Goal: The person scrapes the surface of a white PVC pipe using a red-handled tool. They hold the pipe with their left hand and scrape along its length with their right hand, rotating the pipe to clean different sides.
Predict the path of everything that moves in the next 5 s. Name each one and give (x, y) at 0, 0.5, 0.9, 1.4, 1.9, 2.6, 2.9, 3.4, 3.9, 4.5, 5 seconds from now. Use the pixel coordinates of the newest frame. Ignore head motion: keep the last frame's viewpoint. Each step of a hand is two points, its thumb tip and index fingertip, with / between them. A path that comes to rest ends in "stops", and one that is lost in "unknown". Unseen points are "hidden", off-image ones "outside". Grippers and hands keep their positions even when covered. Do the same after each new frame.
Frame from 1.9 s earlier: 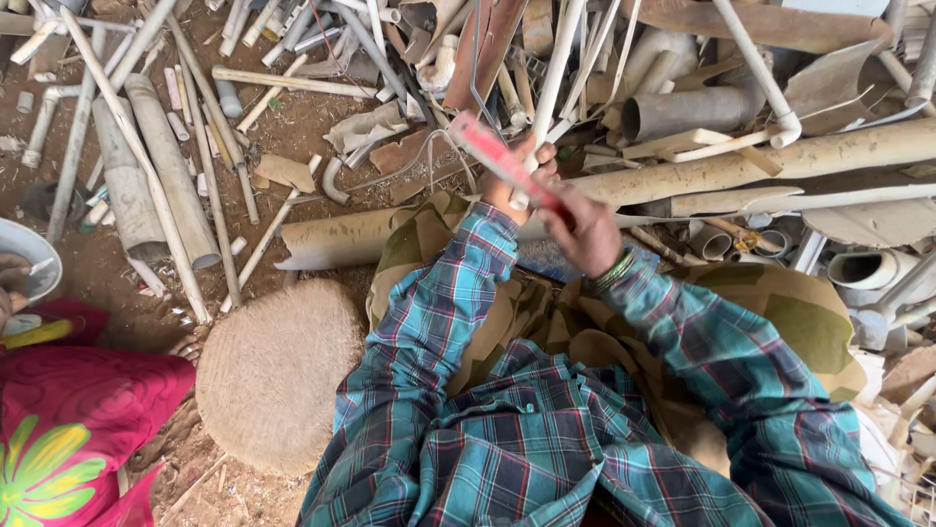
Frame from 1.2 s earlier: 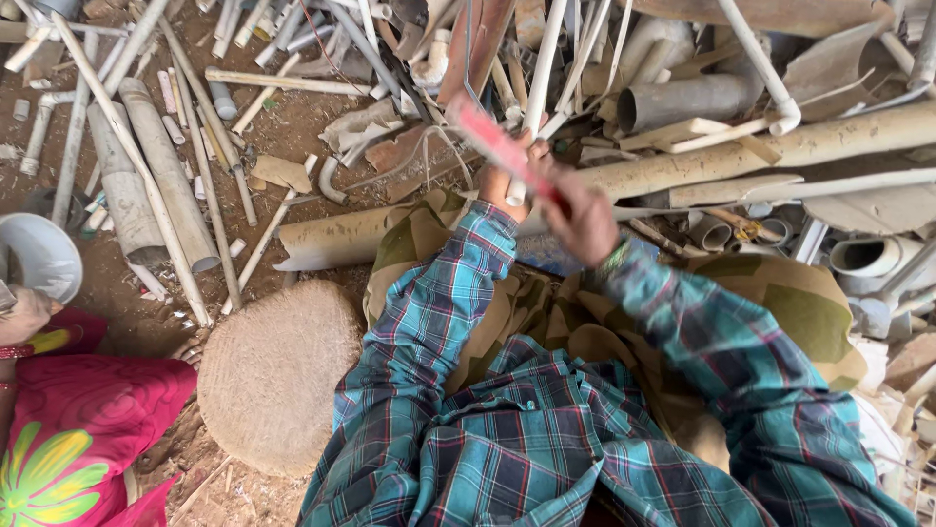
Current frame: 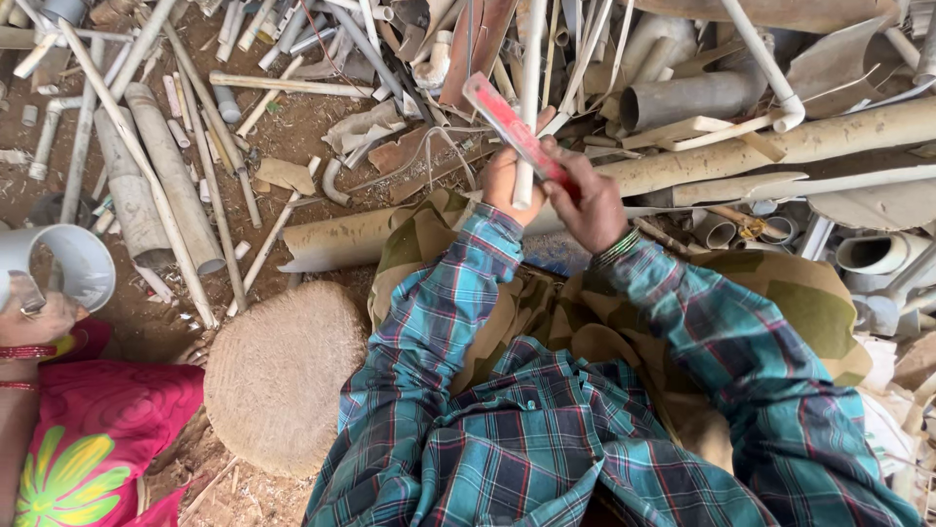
red-handled scraper blade: (519, 135) (520, 135) (511, 156) (521, 138) (493, 183) (531, 126) (530, 127) (507, 157) (519, 131) (488, 186) (501, 160)
left hand: (519, 135)/(548, 119) (541, 148)/(546, 116) (516, 130)/(526, 131) (522, 140)/(540, 126) (514, 129)/(552, 110) (517, 135)/(552, 124) (519, 135)/(557, 125) (496, 139)/(553, 122) (503, 126)/(550, 122) (519, 132)/(547, 122) (515, 136)/(537, 123)
right hand: (546, 190)/(544, 173) (548, 196)/(548, 157) (544, 195)/(542, 162) (547, 193)/(542, 158) (535, 211)/(530, 173) (553, 180)/(556, 148) (550, 188)/(549, 153) (541, 195)/(541, 157) (549, 191)/(547, 158) (526, 225)/(519, 190) (534, 207)/(531, 169)

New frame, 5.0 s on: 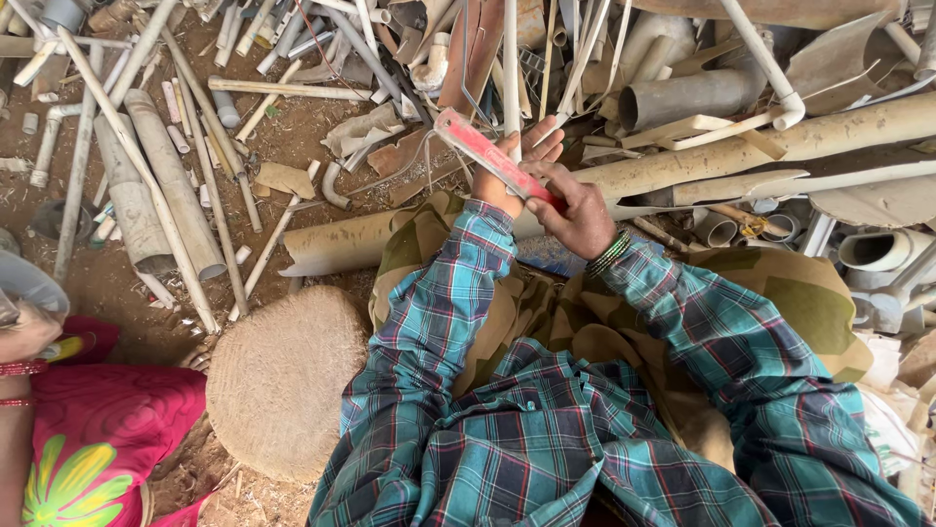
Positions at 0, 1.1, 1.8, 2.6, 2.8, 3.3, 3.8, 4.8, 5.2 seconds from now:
long white PVC pipe: (510, 76) (509, 79) (498, 70) (445, 89) (464, 83) (434, 158) (403, 141) (387, 122) (395, 137)
red-handled scraper blade: (496, 161) (513, 140) (551, 121) (600, 158) (621, 150) (586, 167) (580, 159) (578, 181) (584, 171)
left hand: (510, 136)/(533, 123) (509, 138)/(530, 126) (551, 143)/(555, 123) (538, 127)/(526, 128) (559, 139)/(554, 132) (563, 146)/(556, 136) (543, 160)/(544, 150) (546, 156)/(540, 154) (528, 147)/(534, 155)
right hand: (530, 208)/(526, 170) (541, 190)/(538, 157) (560, 175)/(575, 131) (609, 184)/(610, 175) (617, 184)/(617, 176) (575, 211)/(592, 174) (562, 212)/(586, 169) (565, 221)/(584, 184) (571, 218)/(595, 178)

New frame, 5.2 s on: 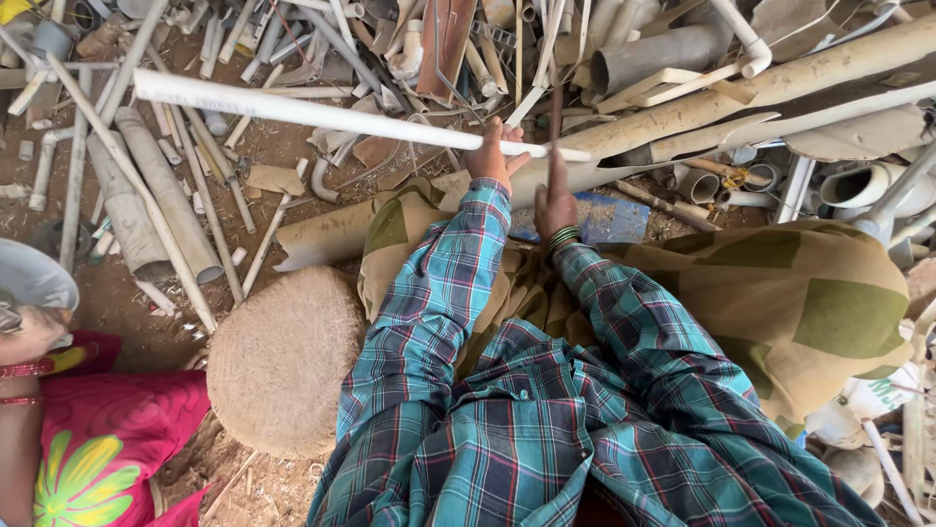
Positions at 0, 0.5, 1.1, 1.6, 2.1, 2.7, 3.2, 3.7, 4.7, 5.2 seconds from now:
long white PVC pipe: (363, 123) (360, 116) (356, 122) (355, 125) (353, 119) (360, 116) (361, 115) (379, 130) (372, 92) (370, 108)
red-handled scraper blade: (556, 139) (594, 165) (552, 142) (577, 162) (524, 135) (598, 155) (536, 120) (561, 141) (532, 129) (602, 161)
left hand: (496, 120)/(504, 128) (502, 119)/(509, 125) (491, 116)/(500, 129) (494, 120)/(500, 127) (499, 121)/(509, 135) (504, 123)/(507, 129) (521, 124)/(518, 125) (485, 116)/(483, 113) (508, 112)/(513, 109) (502, 115)/(504, 110)
right hand: (548, 188)/(567, 145) (563, 201)/(584, 168) (546, 193)/(559, 158) (553, 194)/(565, 159) (537, 196)/(550, 155) (560, 190)/(579, 149) (543, 184)/(555, 154) (549, 187)/(548, 176) (546, 193)/(549, 177) (561, 198)/(569, 179)

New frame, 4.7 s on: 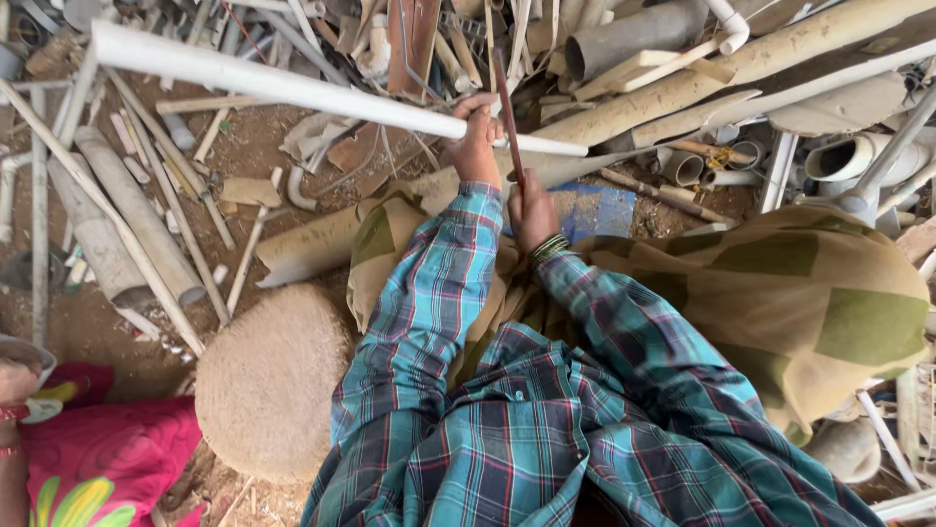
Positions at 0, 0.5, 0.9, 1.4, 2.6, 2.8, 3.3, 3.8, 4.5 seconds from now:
long white PVC pipe: (341, 100) (340, 116) (340, 100) (324, 136) (322, 131) (330, 136) (321, 120) (319, 128) (328, 128)
red-handled scraper blade: (510, 124) (584, 152) (582, 153) (500, 125) (526, 136) (537, 139) (499, 144) (570, 149) (538, 135)
left hand: (483, 110)/(488, 107) (478, 114)/(480, 108) (483, 112)/(477, 89) (452, 107)/(463, 108) (445, 106)/(461, 113) (449, 102)/(461, 109) (454, 102)/(466, 107) (447, 106)/(456, 106) (458, 106)/(466, 102)
right hand: (529, 189)/(532, 172) (546, 193)/(552, 173) (545, 196)/(550, 188) (519, 199)/(521, 183) (528, 191)/(528, 178) (526, 197)/(531, 183) (514, 196)/(522, 184) (539, 190)/(539, 190) (527, 187)/(535, 171)

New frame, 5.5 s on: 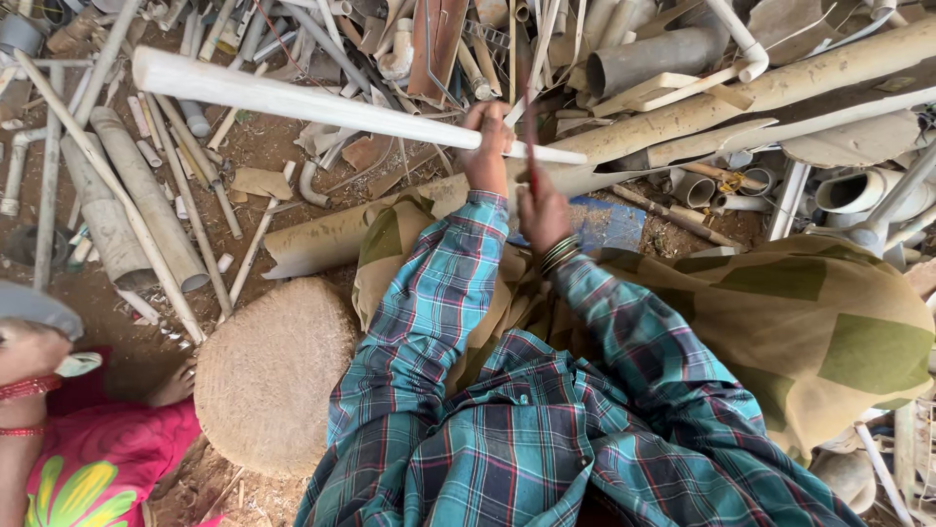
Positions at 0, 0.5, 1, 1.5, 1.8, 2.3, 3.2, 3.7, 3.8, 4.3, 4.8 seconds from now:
long white PVC pipe: (360, 117) (356, 116) (352, 121) (353, 114) (356, 124) (354, 116) (355, 123) (366, 124) (362, 119) (355, 100) (325, 104)
red-handled scraper blade: (529, 132) (552, 138) (573, 161) (519, 127) (561, 141) (512, 146) (589, 164) (574, 165) (522, 134) (540, 140) (556, 157)
left hand: (495, 105)/(505, 110) (493, 106)/(498, 104) (475, 104)/(483, 108) (482, 107)/(488, 108) (476, 103)/(485, 107) (482, 107)/(488, 109) (469, 111)/(471, 105) (478, 110)/(484, 110) (482, 112)/(485, 106) (484, 109)/(488, 110) (455, 110)/(464, 109)
right hand: (536, 192)/(537, 181) (540, 194)/(545, 180) (541, 202)/(547, 191) (535, 193)/(538, 180) (543, 198)/(549, 187) (530, 197)/(538, 185) (557, 197)/(559, 185) (549, 197)/(554, 188) (532, 200)/(536, 189) (533, 199)/(536, 186) (533, 189)/(545, 177)

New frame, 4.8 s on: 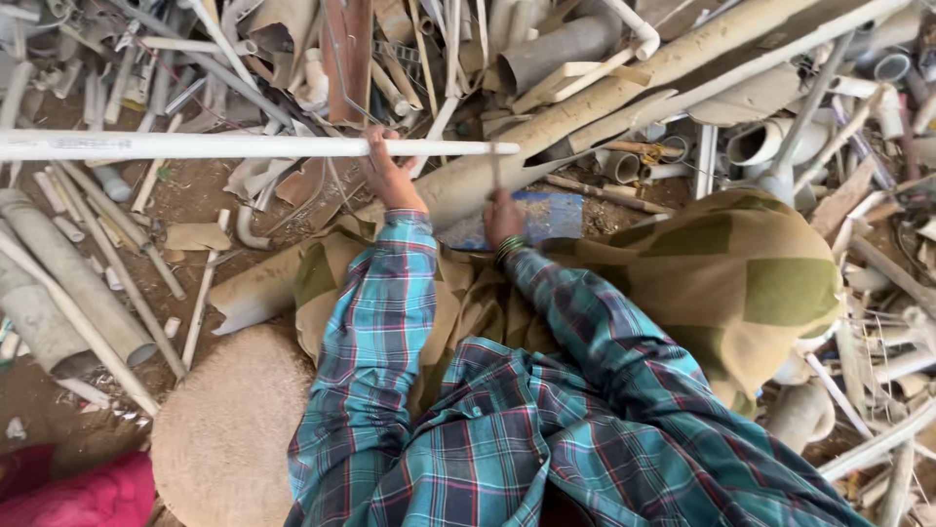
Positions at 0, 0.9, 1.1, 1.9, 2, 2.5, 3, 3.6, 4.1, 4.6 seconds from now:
long white PVC pipe: (252, 146) (284, 148) (286, 145) (285, 159) (286, 167) (292, 169) (330, 188) (306, 187) (294, 181) (285, 181)
red-handled scraper blade: (496, 161) (526, 164) (458, 136) (443, 150) (494, 148) (510, 145) (496, 98) hidden hidden (402, 176)
left hand: (386, 131)/(395, 129) (411, 128)/(414, 128) (428, 131)/(429, 128) (414, 126)/(419, 133) (409, 128)/(413, 132) (413, 130)/(418, 133) (433, 148)/(431, 149) (314, 141)/(326, 139) stops
right hand: (479, 195)/(488, 182) (501, 198)/(511, 182) (481, 202)/(485, 179) (467, 208)/(467, 186) (493, 200)/(488, 189) (498, 197)/(504, 186) (483, 166)/(495, 130) (486, 200)/(488, 179) (455, 222)/(444, 191) (451, 232)/(441, 202)

